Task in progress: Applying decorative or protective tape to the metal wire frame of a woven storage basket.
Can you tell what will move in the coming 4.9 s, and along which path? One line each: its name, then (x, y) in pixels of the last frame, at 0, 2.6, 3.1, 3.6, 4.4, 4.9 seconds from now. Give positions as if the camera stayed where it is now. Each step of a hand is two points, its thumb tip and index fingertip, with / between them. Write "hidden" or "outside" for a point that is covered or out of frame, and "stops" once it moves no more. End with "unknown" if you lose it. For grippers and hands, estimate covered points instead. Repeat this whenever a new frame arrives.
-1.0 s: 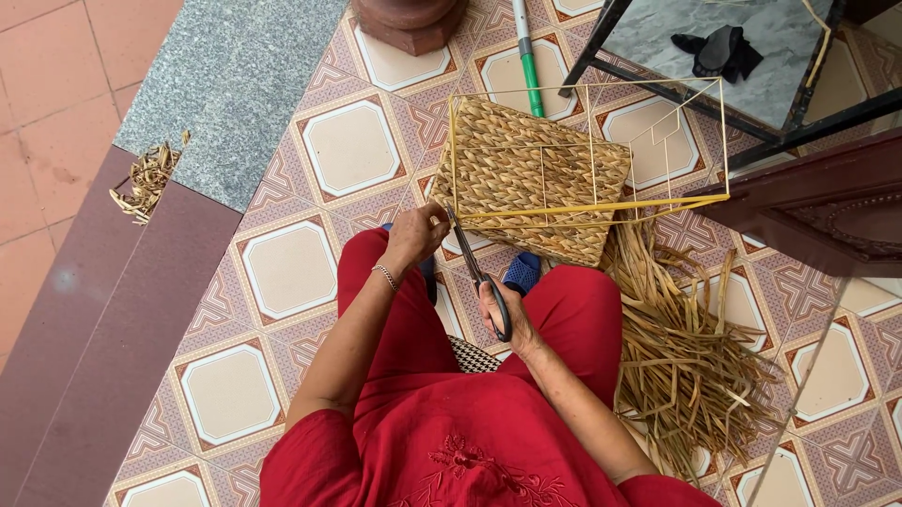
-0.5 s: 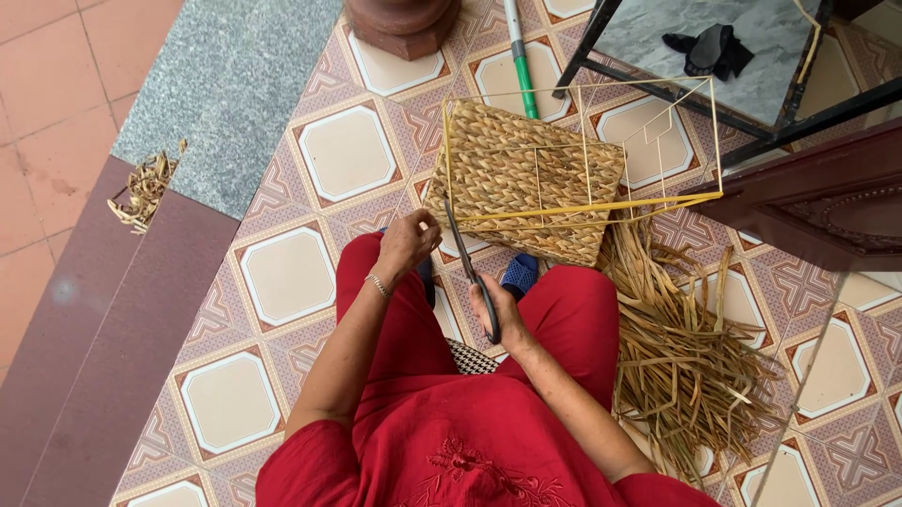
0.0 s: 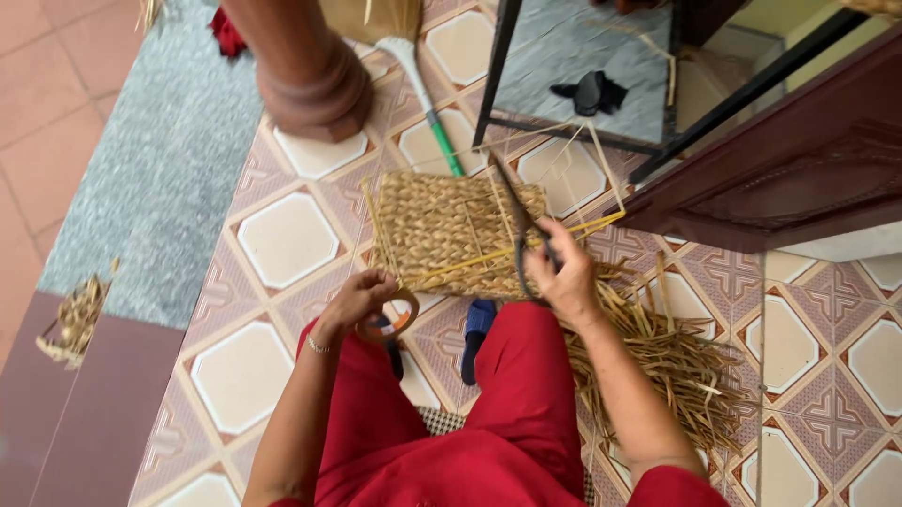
black-handled scissors: (526, 230) (637, 72) hidden hidden hidden hidden
roll of yellow tape: (388, 313) (247, 362) (125, 335) (93, 335) (72, 340) (111, 295)
metal wire basket frame: (496, 208) (291, 304) (193, 270) (143, 311) (162, 293) (182, 264)
light woven rectangular basket: hidden hidden hidden (614, 92) (491, 155) (499, 181)
left hand: (395, 285)/(394, 292) (198, 349)/(204, 353) (64, 329)/(76, 335) (21, 336)/(19, 340) outside/(10, 343) (41, 289)/(38, 286)

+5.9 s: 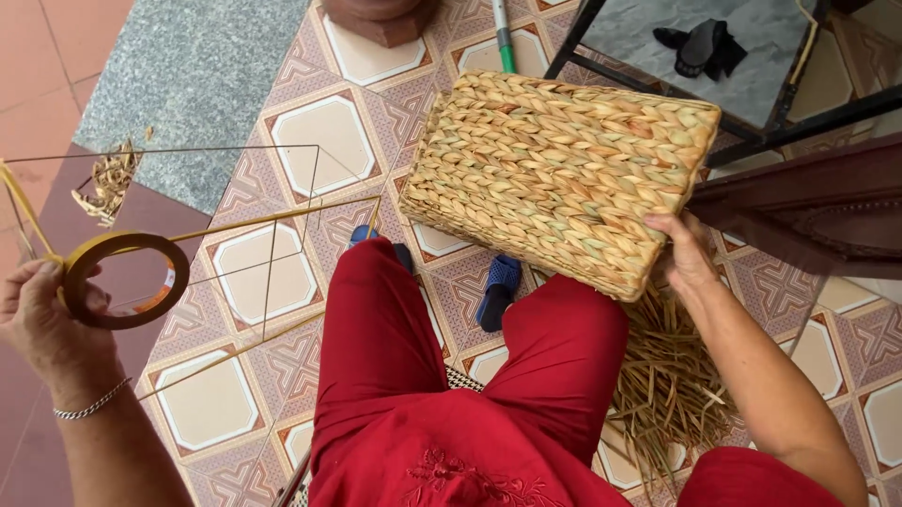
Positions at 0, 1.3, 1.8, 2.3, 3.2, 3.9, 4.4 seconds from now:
roll of yellow tape: (125, 279) hidden (160, 332) (343, 243) (490, 414) (492, 473) (476, 455)
metal wire basket frame: (190, 246) hidden (434, 204) (600, 197) (543, 202) (575, 243) (585, 237)
light woven rectangular basket: (557, 180) (551, 179) (543, 213) stops
right hand: (647, 223)/(653, 193) (606, 197)/(581, 170) (700, 262)/(702, 257) (821, 288)/(824, 270) (827, 84)/(881, 52) (610, 364)/(618, 335) (646, 345)/(644, 314)

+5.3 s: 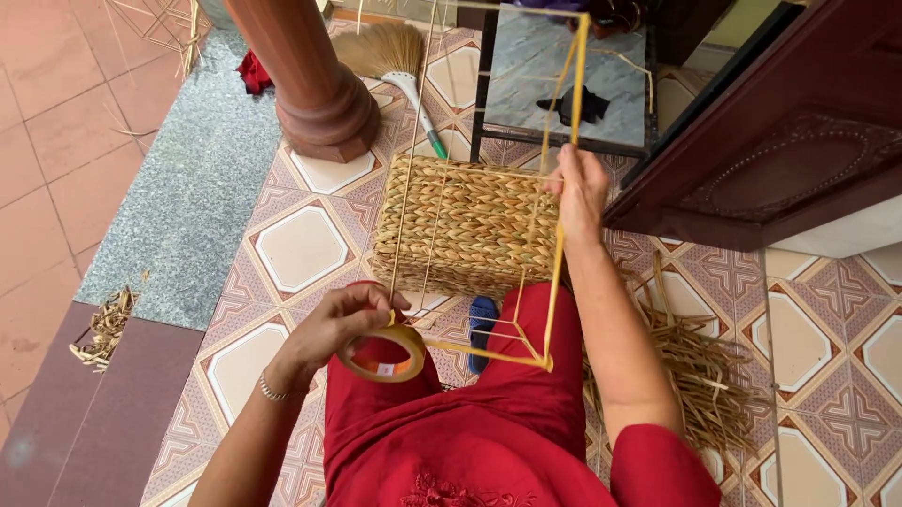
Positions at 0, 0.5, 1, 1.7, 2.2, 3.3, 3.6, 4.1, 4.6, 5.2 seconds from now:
roll of yellow tape: (382, 352) (407, 304) (419, 311) (474, 289) (535, 264) (399, 233) hidden hidden hidden (337, 252)
metal wire basket frame: (479, 176) (522, 158) (497, 163) (504, 153) (510, 131) (508, 152) (499, 148) (496, 144) (498, 145) (482, 143)
left hand: (385, 313)/(387, 316) (419, 283)/(416, 287) (433, 303)/(427, 299) (528, 297)/(534, 282) (521, 290)/(529, 249) (429, 229)/(417, 216) (416, 212)/(374, 207) (411, 211)/(365, 215) (411, 224)/(416, 212) (442, 250)/(438, 242)
right hand: (568, 146)/(557, 153) (592, 187)/(578, 184) (559, 226)/(560, 207) (542, 289)/(549, 286) (608, 219)/(614, 228) (608, 201)/(631, 201) (602, 203)/(621, 205) (603, 202)/(604, 202) (595, 208)/(588, 196) (601, 171)/(613, 184)

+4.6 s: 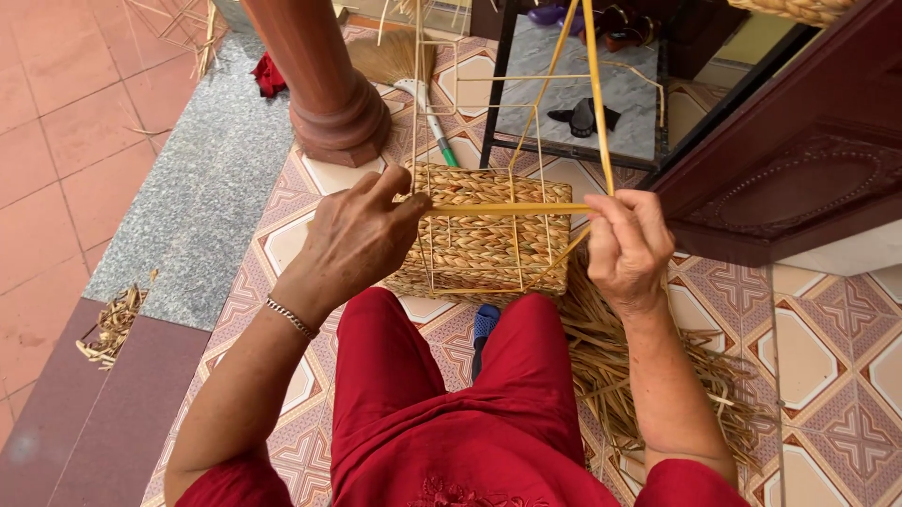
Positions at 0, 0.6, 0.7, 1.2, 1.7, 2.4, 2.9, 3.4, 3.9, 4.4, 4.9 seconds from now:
roll of yellow tape: hidden (346, 241) (368, 252) (425, 256) (474, 260) (469, 216) (406, 162) (344, 136) (347, 143) hidden hidden
metal wire basket frame: (507, 141) (491, 139) (465, 131) (455, 105) (463, 125) (485, 107) (522, 127) (524, 130) (525, 135) (530, 131) (517, 145)
left hand: (419, 216)/(425, 204) (449, 243)/(446, 235) (479, 256)/(468, 248) (536, 256)/(522, 215) (461, 284)/(461, 257) (475, 260)/(455, 221) (376, 142)/(389, 158) (359, 127)/(321, 118) (373, 112)/(364, 98) (392, 140)/(385, 136) (415, 210)/(400, 209)
right hand: (601, 206)/(595, 194) (607, 171)/(618, 184) (606, 148)/(619, 162) (550, 217)/(536, 208) (552, 206)/(540, 205) (618, 180)/(600, 189) (657, 195)/(640, 188) (658, 196)/(645, 186) (658, 195)/(644, 184) (674, 180)/(650, 173) (634, 164)/(650, 145)

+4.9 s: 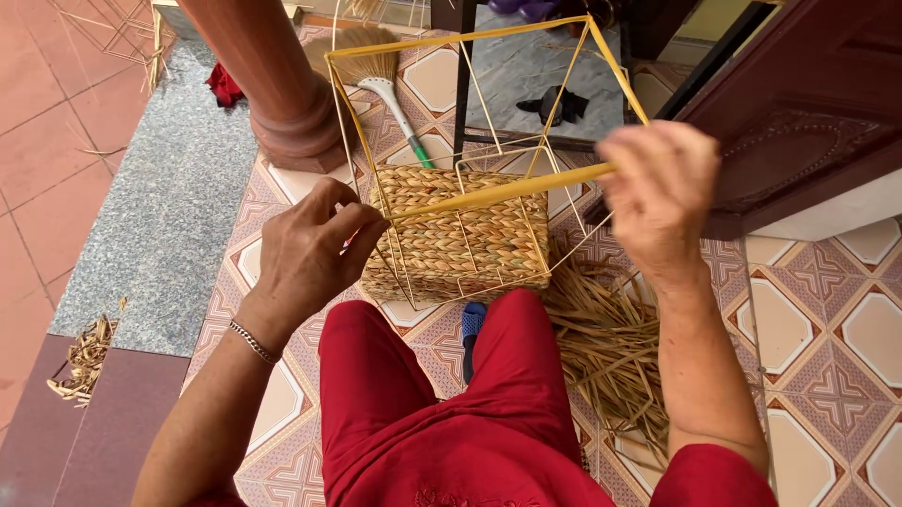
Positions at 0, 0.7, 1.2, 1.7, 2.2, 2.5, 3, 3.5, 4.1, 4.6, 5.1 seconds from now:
roll of yellow tape: hidden hidden hidden (374, 242) (356, 261) (400, 283) (441, 187) (544, 224) (455, 217) (318, 222) (291, 228)
metal wire basket frame: (482, 148) (484, 153) (492, 150) (505, 147) (496, 148) (499, 147) (554, 125) (467, 156) (473, 158) (480, 170) (482, 171)
left hand: (384, 223)/(369, 224) (395, 232)/(379, 232) (401, 231)/(388, 230) (395, 254)/(365, 175) (305, 264)/(330, 269) (386, 273)/(386, 293) (390, 222)/(423, 209) (522, 228)/(531, 237) (456, 195)/(451, 213) (298, 204)/(304, 212) (322, 218)/(285, 219)
right hand: (603, 158)/(617, 137) (582, 186)/(604, 150) (481, 204)/(503, 190) (405, 229)/(407, 210) (388, 220)/(409, 222) (381, 218)/(414, 214) (566, 49)/(569, 86) (638, 182)/(640, 194) (623, 205)/(624, 207) (626, 204)/(629, 207) (630, 203)/(633, 205)

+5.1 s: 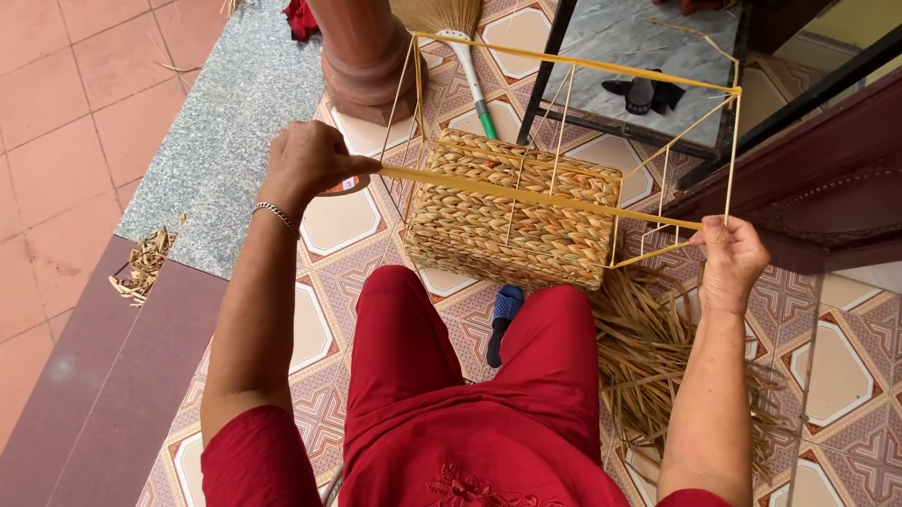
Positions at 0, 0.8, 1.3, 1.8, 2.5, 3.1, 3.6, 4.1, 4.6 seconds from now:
roll of yellow tape: (342, 177) (302, 173) (300, 166) (323, 198) (342, 212) (351, 217) (385, 227) (424, 236) (556, 135)
metal wire basket frame: (552, 152) (554, 152) (549, 147) (559, 133) (570, 130) (575, 134) (563, 134) (571, 122) (553, 87)
left hand: (376, 172)/(339, 166) (384, 169)/(385, 168) (390, 173)/(376, 173) (407, 195)/(406, 189) (432, 206)/(422, 205) (434, 211)/(427, 171) (370, 234)/(372, 234) (419, 225)/(412, 240) (502, 152)/(521, 142)
right hand: (707, 216)/(708, 218) (702, 209)/(719, 200) (588, 197)/(598, 195) (733, 172)/(740, 174) (551, 184)/(549, 177) (447, 214)/(442, 193) (420, 211)/(429, 208) (431, 188)/(453, 190) (720, 47)/(740, 69)

